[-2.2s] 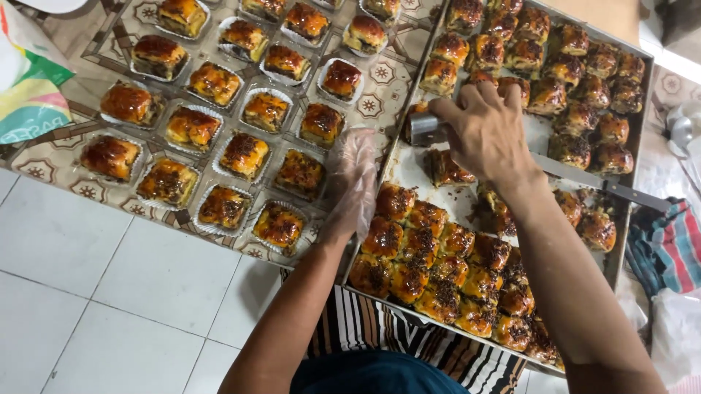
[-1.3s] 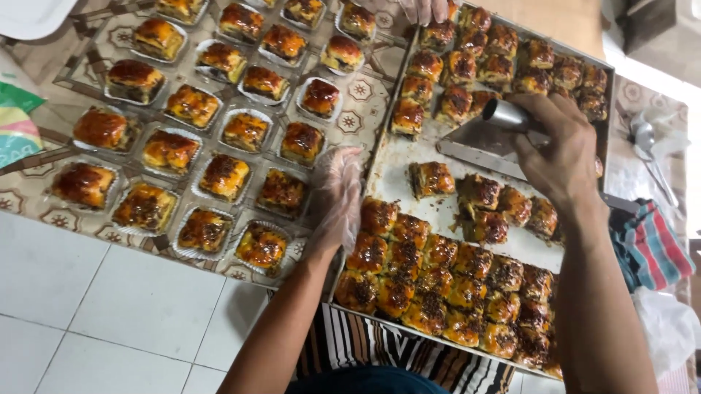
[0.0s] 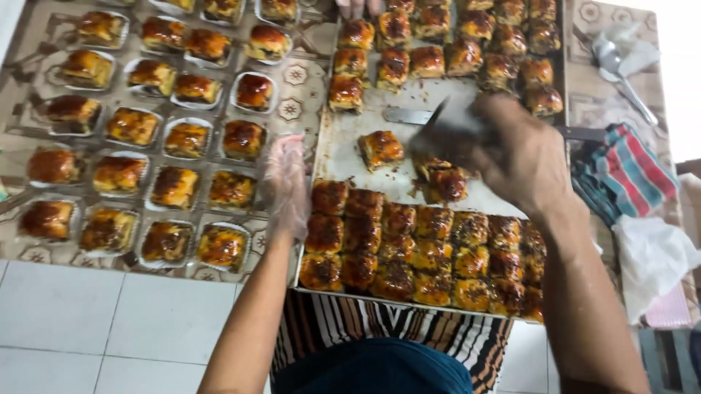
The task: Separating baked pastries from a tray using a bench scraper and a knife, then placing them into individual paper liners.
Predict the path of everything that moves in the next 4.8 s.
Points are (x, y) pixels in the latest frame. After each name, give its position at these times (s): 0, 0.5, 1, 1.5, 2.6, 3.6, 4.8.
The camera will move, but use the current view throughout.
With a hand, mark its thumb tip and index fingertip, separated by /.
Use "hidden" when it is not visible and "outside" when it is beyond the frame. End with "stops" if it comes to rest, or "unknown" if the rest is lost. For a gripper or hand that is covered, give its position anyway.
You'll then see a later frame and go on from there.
metal bench scraper: (449, 129) (421, 144) (396, 146) (422, 110) (349, 112) (352, 112) (387, 81)
long knife with black handle: (498, 125) (498, 125) (498, 125) (498, 125) (491, 124) (564, 181) (507, 180)
glazed golden pastry: (380, 150) (380, 150) (380, 150) (380, 150) (380, 150) (380, 150) (397, 123)
left hand: (294, 147)/(306, 143) (293, 151)/(300, 144) (296, 169)/(301, 151) (297, 151)/(301, 141) (338, 122)/(322, 128) (342, 132)/(334, 121) (373, 100)/(363, 79)
right hand: (480, 141)/(478, 120) (434, 134)/(423, 133) (412, 131)/(389, 132) (436, 98)/(433, 97) (563, 137)/(562, 124) (636, 205)/(641, 186) (557, 204)/(576, 197)

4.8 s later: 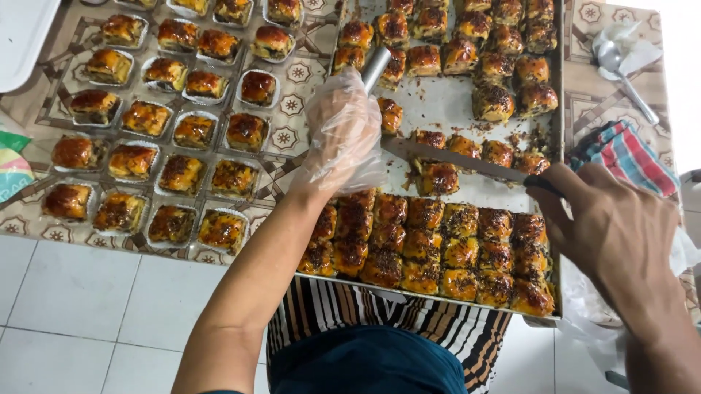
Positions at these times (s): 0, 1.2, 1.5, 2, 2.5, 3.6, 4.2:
metal bench scraper: (372, 74) (380, 135) (383, 139) (392, 120) (371, 121) (337, 126) (337, 129)
long knife with black handle: (482, 166) (529, 122) (503, 123) (502, 106) (539, 117) (513, 134) (591, 170)
glazed golden pastry: (387, 116) (387, 106) (385, 108) (386, 93) stops
left hand: (360, 92)/(349, 72) (347, 112)/(364, 110) (343, 126)/(367, 123) (347, 113)/(374, 105) (333, 107)/(349, 118) (324, 130)/(310, 119) (328, 128)/(312, 144)
right hand: (533, 192)/(552, 185) (597, 137)/(608, 133) (562, 135)/(577, 121) (550, 133)/(577, 110) (598, 152)/(611, 133) (581, 170)/(580, 155) (663, 199)/(669, 183)

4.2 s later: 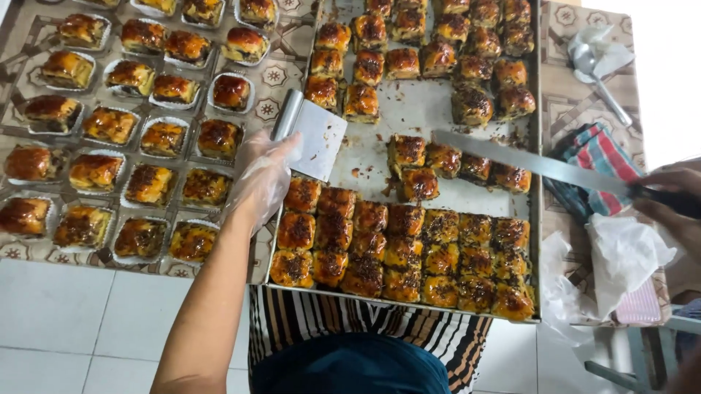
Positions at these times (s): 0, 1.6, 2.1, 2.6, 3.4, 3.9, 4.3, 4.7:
metal bench scraper: (310, 136) (296, 140) (297, 135) (305, 138) (319, 117) stops
long knife with black handle: (564, 172) hidden hidden (538, 153) (492, 116) (520, 105) (531, 55) (512, 95)
glazed golden pastry: (360, 103) (360, 103) (360, 103) (360, 103) (376, 99) (372, 96) stops
left hand: (300, 135)/(284, 151) (288, 146)/(283, 154) (281, 142)/(280, 150) (284, 137)/(276, 149) (364, 81)/(368, 95) (361, 99)/(363, 71) (343, 96)/(350, 61) (344, 98)/(364, 78)

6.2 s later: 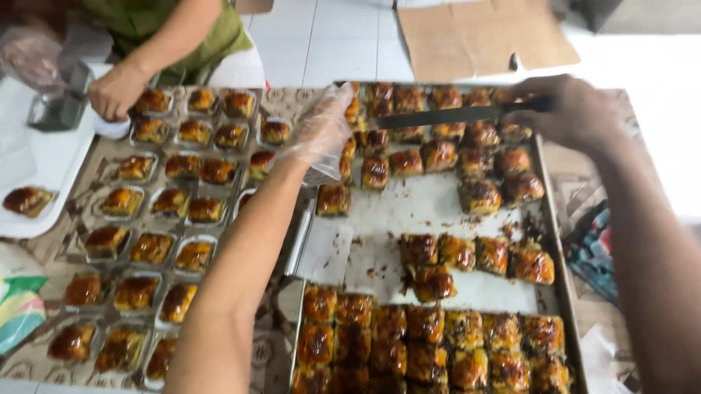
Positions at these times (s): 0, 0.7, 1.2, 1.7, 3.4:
long knife with black handle: (460, 114) (434, 92) (500, 168) (572, 251) (555, 234)
left hand: (336, 132)/(355, 97) (336, 119)/(344, 107) (337, 120)/(349, 107) (388, 237)/(392, 213) (405, 231)/(412, 242)
right hand: (509, 117)/(506, 102) (463, 87)/(463, 87) unknown

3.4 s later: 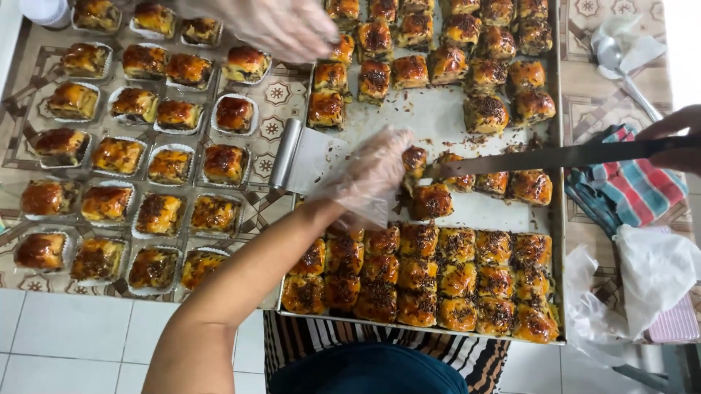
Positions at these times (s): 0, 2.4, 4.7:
long knife with black handle: (559, 158) (584, 212) (603, 250)
glazed pastry with sprinkles: (412, 162) (376, 118) (376, 118)
dark glazed pastry: (430, 201) (444, 198) (424, 103)
glazed pastry with sprinkles: (455, 173) (455, 173) (468, 170)
left hand: (411, 142)/(415, 158) (444, 211)/(435, 194) (446, 167)/(458, 161)
right hand: (650, 159)/(641, 137) (681, 227)/(672, 204) (691, 294)/(687, 273)

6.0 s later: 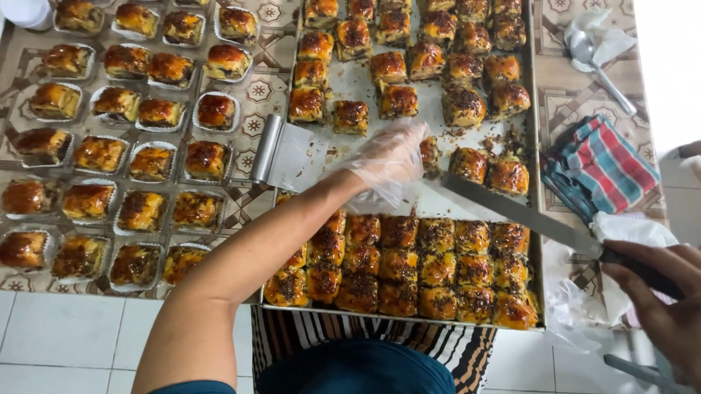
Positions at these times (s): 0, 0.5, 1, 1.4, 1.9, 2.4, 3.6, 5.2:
long knife with black handle: (553, 230) (471, 115) (451, 112) (492, 120) (482, 185) (459, 165) (562, 218) (600, 268)
glazed pastry with sprinkles: (426, 153) (368, 65) (358, 71) stops
left hand: (402, 161)/(415, 150) (345, 81)/(361, 66) (340, 79)/(352, 70) (349, 74)/(359, 73) (355, 100)/(353, 114) (345, 103)/(358, 104) (398, 98)/(392, 117) (456, 156)/(495, 144)
right hand: (605, 271)/(610, 243) (523, 145)/(525, 125) (508, 136)/(506, 117) (552, 149)/(558, 121) (542, 216)/(543, 192) (522, 197)/(524, 178) (626, 259)/(634, 238) (697, 329)/(694, 309)

